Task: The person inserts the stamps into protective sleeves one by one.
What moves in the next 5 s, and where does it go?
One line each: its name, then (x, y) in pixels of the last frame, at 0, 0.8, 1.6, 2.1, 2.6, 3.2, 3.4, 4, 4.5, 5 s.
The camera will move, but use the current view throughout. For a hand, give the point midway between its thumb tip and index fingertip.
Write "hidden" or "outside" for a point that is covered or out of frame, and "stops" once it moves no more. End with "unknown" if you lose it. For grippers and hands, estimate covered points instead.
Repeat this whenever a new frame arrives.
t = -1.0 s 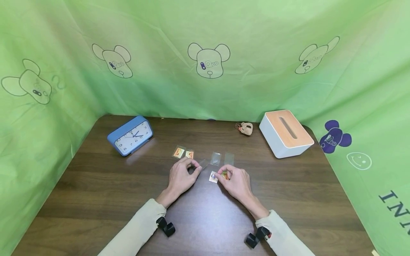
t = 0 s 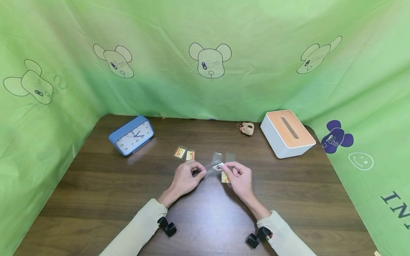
white stamp with dark picture: (218, 167) (218, 166) (218, 167) (215, 169) (214, 168) (212, 171) (212, 172) (211, 173) (210, 169) (211, 170)
right hand: (225, 168) (226, 167) (225, 167) (223, 169) (223, 169) (221, 172) stops

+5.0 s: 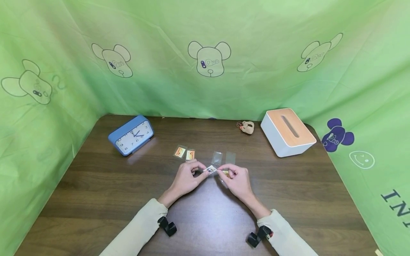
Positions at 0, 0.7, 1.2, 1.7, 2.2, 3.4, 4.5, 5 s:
white stamp with dark picture: (211, 169) (214, 169) (207, 158) (202, 155) stops
clear plastic sleeve: (211, 170) (214, 170) (207, 159) (202, 156) stops
clear plastic sleeve: (217, 159) (217, 159) (217, 159) (217, 159) (217, 159) (217, 159) (215, 163) (211, 171)
left hand: (211, 174) (209, 174) (204, 165) (200, 162) (199, 162) (210, 165) (212, 165) (205, 170)
right hand: (220, 172) (224, 169) (226, 167) (226, 167) (227, 167) (232, 175) stops

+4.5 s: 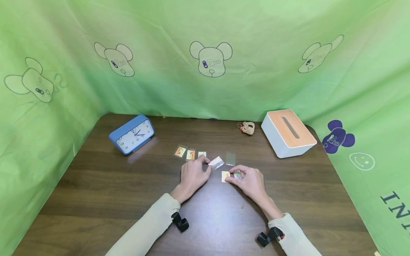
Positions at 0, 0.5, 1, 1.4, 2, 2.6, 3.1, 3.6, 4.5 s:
orange and yellow stamp: (226, 176) (227, 178) (227, 177) (227, 176) (226, 180) (226, 178) (229, 168) (229, 167) (224, 167)
clear plastic sleeve: (216, 163) (211, 171) (213, 171) (213, 171) (211, 172) (212, 171) (215, 170) (219, 172) (220, 172)
left hand: (212, 165) (206, 169) (206, 171) (207, 171) (210, 173) (212, 172) (215, 173) (217, 176) (218, 177)
right hand: (231, 178) (233, 175) (234, 174) (235, 173) (230, 179) (233, 177) (236, 169) (238, 169) (233, 169)

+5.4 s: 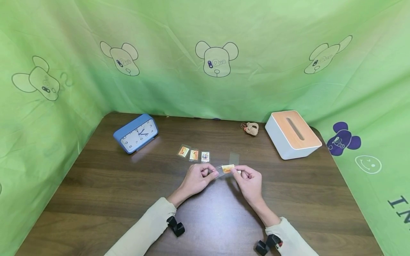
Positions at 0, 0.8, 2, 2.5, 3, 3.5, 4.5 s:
orange and yellow stamp: (228, 169) (223, 171) stops
right hand: (236, 171) (232, 172) (230, 177) (228, 177) (230, 176) (232, 172) (233, 173)

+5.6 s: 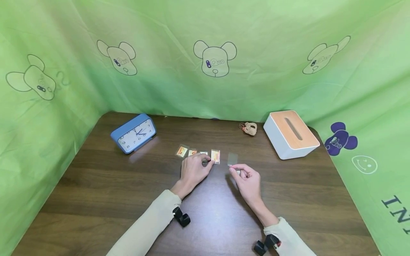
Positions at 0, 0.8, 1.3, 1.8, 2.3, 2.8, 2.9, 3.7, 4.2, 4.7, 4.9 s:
pale white stamp: (239, 173) (239, 173) (239, 173) (239, 173) (239, 173) (243, 181) (242, 180) (243, 181) (242, 178) (244, 173) (244, 173)
clear plastic sleeve: (233, 159) (233, 159) (232, 160) (232, 165) (218, 172) (216, 172) (215, 171) (215, 175) stops
left hand: (215, 162) (218, 165) (230, 164) (232, 173) (216, 179) (215, 174) (215, 174) (215, 178) (216, 175) (216, 178) (216, 179)
right hand: (233, 170) (243, 170) (245, 174) (243, 175) (244, 176) (247, 175) (247, 175) (246, 177) (247, 175) (250, 170) (250, 171)

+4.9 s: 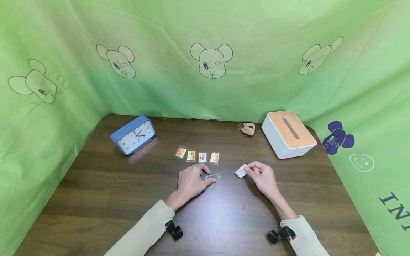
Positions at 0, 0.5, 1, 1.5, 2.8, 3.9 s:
pale white stamp: (242, 171) (240, 170) (236, 170) (231, 171) (229, 171) (225, 175)
clear plastic sleeve: (213, 176) (213, 176) (221, 173) (223, 174) stops
right hand: (248, 170) (248, 170) (244, 170) (239, 173) (237, 172) (233, 176)

